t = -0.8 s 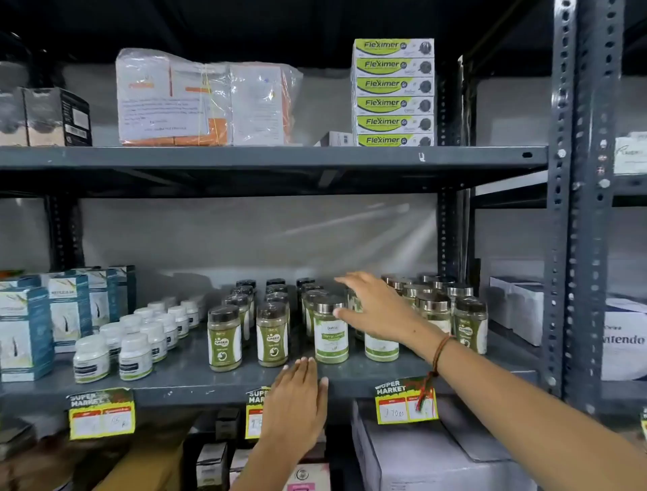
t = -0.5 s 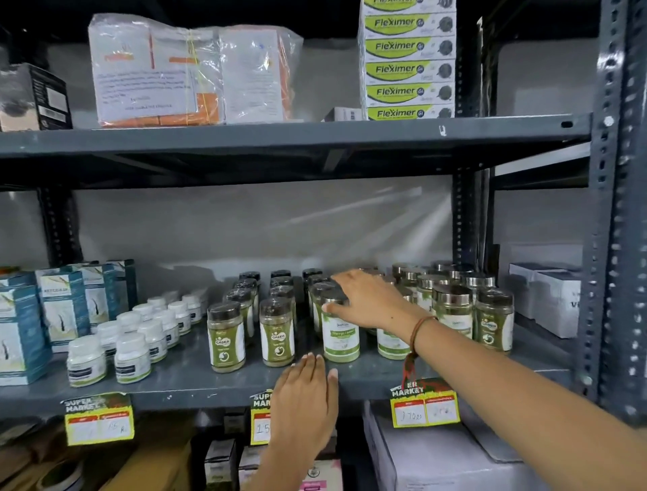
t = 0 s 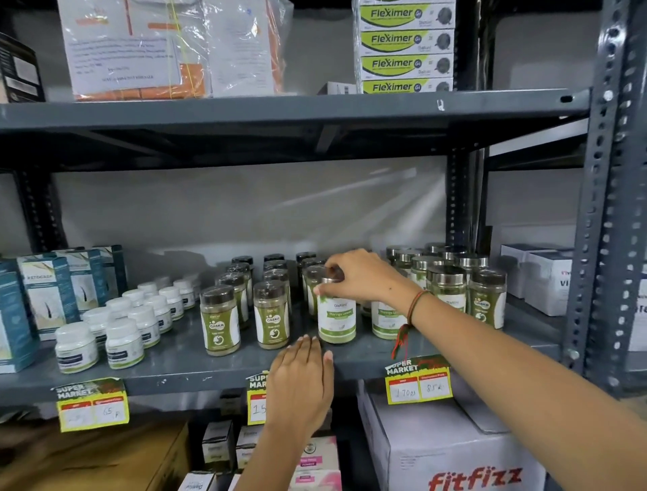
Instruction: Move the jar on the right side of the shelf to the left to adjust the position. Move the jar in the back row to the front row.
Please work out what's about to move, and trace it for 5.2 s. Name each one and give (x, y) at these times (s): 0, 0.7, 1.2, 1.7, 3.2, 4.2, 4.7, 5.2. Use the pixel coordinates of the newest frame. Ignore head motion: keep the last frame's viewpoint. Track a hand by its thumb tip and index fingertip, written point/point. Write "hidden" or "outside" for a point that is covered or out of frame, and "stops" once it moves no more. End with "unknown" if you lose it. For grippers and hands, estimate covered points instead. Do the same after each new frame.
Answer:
silver-lidded jar with white and light green label: (337, 310) (526, 309) (537, 308) (536, 308) (531, 307) (531, 307) (531, 307) (536, 312)
dark-lidded jar with olive green label: (486, 300) (486, 300) (486, 300) (486, 300) (395, 224) (325, 310) stops
right hand: (313, 290)/(329, 274) (487, 284)/(511, 271) (503, 291)/(529, 278) (504, 284)/(532, 271) (391, 224)/(386, 195) (317, 303)/(308, 275) (387, 270)/(386, 249) (502, 286)/(521, 271)

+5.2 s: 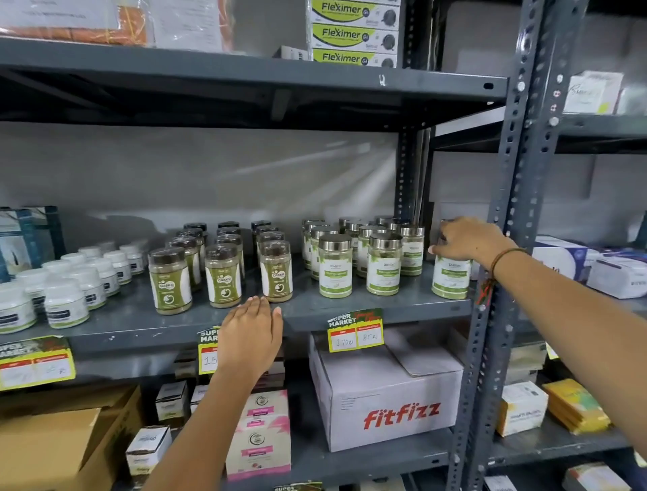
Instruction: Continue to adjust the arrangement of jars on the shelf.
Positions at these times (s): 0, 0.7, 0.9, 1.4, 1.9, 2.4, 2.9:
silver-lidded jar with white and light green label: (452, 270) (430, 264) stops
right hand: (429, 250)/(446, 238) (415, 253)/(420, 232) (414, 252)/(419, 231) (395, 222)/(404, 210) (371, 251)/(384, 241) (335, 230)/(346, 199) (267, 264)/(264, 237)

